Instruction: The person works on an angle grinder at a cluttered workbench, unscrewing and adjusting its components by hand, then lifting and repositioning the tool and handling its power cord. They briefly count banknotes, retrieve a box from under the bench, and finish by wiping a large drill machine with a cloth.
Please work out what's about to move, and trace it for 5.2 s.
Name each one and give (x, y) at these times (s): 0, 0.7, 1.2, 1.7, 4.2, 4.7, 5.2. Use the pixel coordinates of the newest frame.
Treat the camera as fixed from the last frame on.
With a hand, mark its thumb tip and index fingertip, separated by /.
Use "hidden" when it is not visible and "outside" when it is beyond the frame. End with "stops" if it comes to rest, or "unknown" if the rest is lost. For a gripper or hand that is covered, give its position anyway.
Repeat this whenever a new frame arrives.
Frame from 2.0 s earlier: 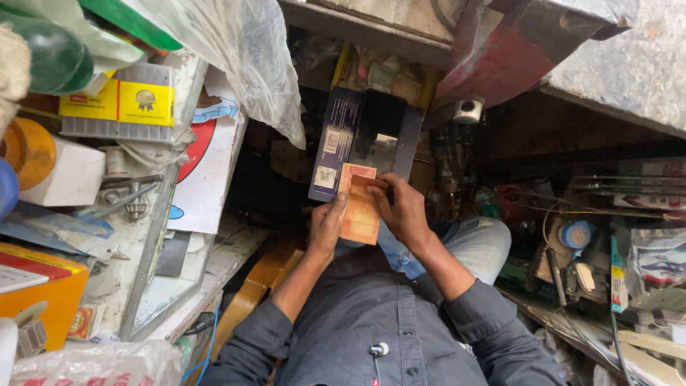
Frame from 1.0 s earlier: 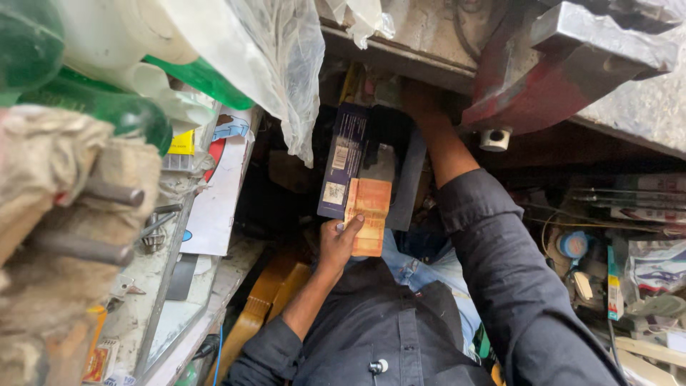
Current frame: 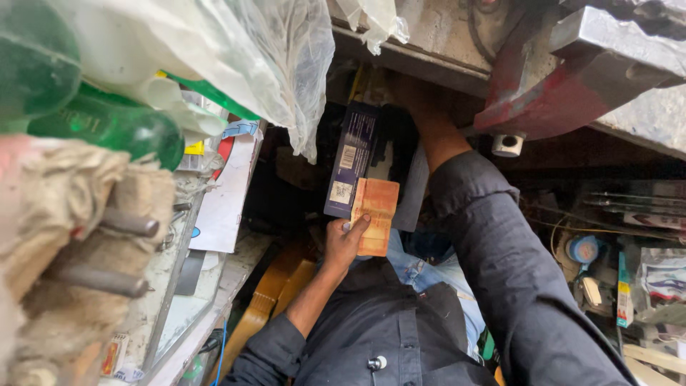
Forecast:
orange banknote: (374, 217) (374, 218) (372, 217) (373, 202) hidden hidden hidden
yellow-green banknote: hidden (394, 205) (383, 213) (381, 215) hidden hidden hidden
lavender banknote: hidden hidden hidden hidden (359, 228) (371, 206) (378, 160)
flat dark blue box: (376, 167) (376, 167) (376, 167) (376, 167) (384, 155) (393, 126) (403, 105)
black smartphone: (390, 147) (390, 147) (390, 147) (390, 147) (394, 140) (403, 115) hidden
yellow cash drawer: (371, 86) (371, 86) (371, 86) (371, 86) (409, 78) hidden hidden
left hand: (366, 218)/(365, 235) (367, 215)/(363, 234) (366, 211)/(361, 234) (367, 212)/(369, 228) (364, 189)/(359, 214) (374, 154)/(370, 180) (393, 97)/(392, 124)
right hand: (374, 50)/(390, 34) (409, 202)/(415, 200) (406, 227)/(406, 223) (388, 230)/(386, 238) unknown

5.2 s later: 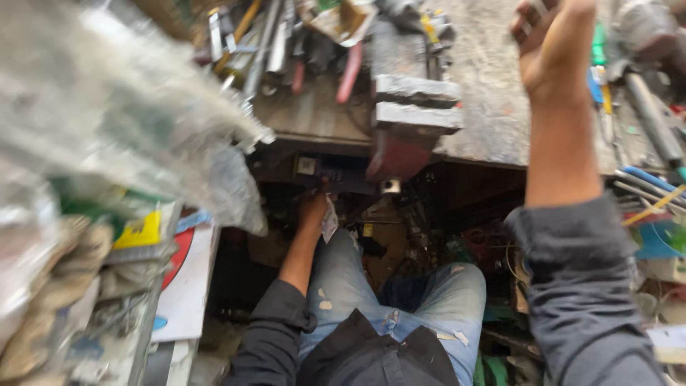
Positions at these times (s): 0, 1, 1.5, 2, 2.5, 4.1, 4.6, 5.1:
lavender banknote: (329, 220) (477, 255) (627, 181) (648, 136) hidden hidden hidden hidden
left hand: (328, 167)/(335, 188) (467, 206)/(469, 199) (578, 135)/(584, 162) (626, 115)/(619, 114) outside (594, 34)/(571, 41) (598, 47)/(574, 56) (661, 11)/(634, 19)

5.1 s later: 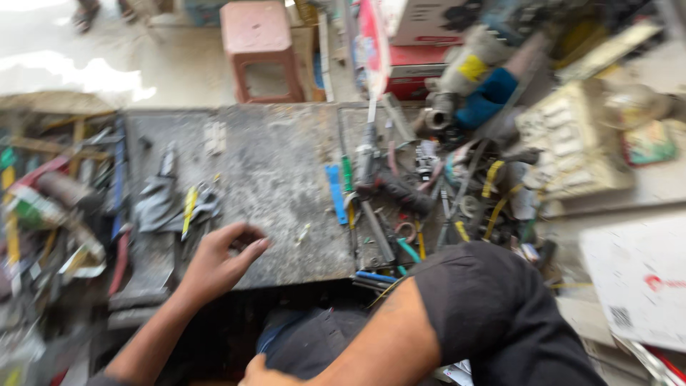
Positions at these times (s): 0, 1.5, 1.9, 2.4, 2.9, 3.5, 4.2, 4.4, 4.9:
grey cloth rag: (166, 206) (469, 138) (518, 71) (496, 84) (482, 114) (521, 84) hidden hidden hidden
small yellow screwdriver: (189, 210) (189, 210) (189, 210) (245, 205) (201, 199) (199, 209) stops
left hand: (266, 243)/(266, 238) (351, 195)/(350, 173) (298, 229)/(290, 211) (259, 220)/(255, 206) (208, 223)/(207, 215) (475, 79)/(447, 46) (439, 134)/(422, 118) (435, 136)/(422, 123) (424, 136)/(416, 121)
right hand: outside (501, 151)/(505, 130) (525, 61)/(552, 57) (482, 78)/(492, 76) (488, 108)/(490, 92) (571, 47)/(552, 49) (560, 1)/(540, 6) outside (549, 8)/(529, 9)

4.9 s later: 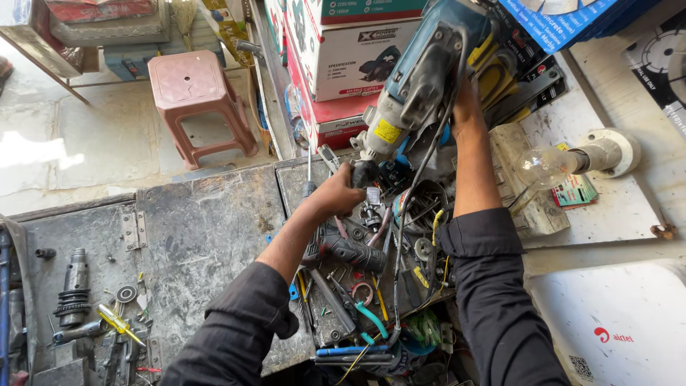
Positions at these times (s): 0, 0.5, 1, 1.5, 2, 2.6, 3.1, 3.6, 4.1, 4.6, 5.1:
grey cloth rag: hidden hidden (400, 140) (429, 142) hidden hidden hidden (314, 362) (304, 367) (293, 377) outside
large blue and silver drill: (413, 91) (401, 90) (368, 101) (391, 109) (403, 141) (398, 170) (295, 268) (270, 273) (260, 278) (258, 274) (254, 283)
left hand: (363, 193)/(354, 176) (356, 214)/(347, 187) (351, 220)/(345, 202) (356, 231)/(341, 198) (370, 230)/(364, 219) (338, 253)/(335, 234) (196, 310)/(202, 286) (142, 291)/(148, 278) (144, 284)/(145, 271) (147, 286)/(149, 268) (157, 288)/(142, 270)
right hand: (456, 58)/(440, 57) (436, 71)/(444, 61) (374, 122)/(393, 62) (424, 90)/(438, 27) (427, 132)/(453, 78) (457, 241)/(477, 193) (345, 371)/(400, 285) (325, 327)/(336, 336) (300, 342)/(305, 340) (299, 340)/(299, 335) (365, 356)/(340, 353)

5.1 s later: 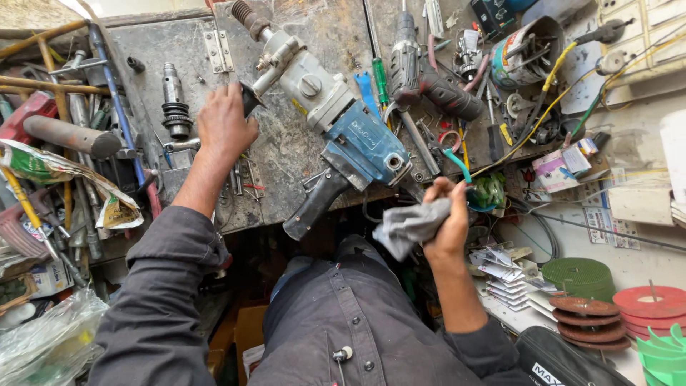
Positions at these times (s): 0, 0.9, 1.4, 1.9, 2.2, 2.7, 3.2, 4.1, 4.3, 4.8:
grey cloth rag: (411, 226) (327, 171) (408, 202) (387, 192) (368, 199) (355, 201) (325, 239) (298, 203) (321, 197) (284, 195)
left hand: (250, 115)/(235, 93) (348, 172)/(331, 151) (412, 222)/(412, 199) (393, 188)/(389, 180) (336, 161)/(370, 167) (369, 201)/(360, 173) (334, 202)/(332, 171) (244, 183)/(299, 173) (333, 197)/(313, 169) (239, 153)/(275, 170)
right hand: (464, 185)/(437, 183) (431, 196)/(406, 187) (480, 193)/(447, 176) (371, 188)/(356, 173) (383, 220)/(414, 165) (387, 211)/(347, 189) (384, 191)/(321, 193) (316, 223)/(354, 174) (312, 219)/(309, 189) (310, 245)/(292, 210)

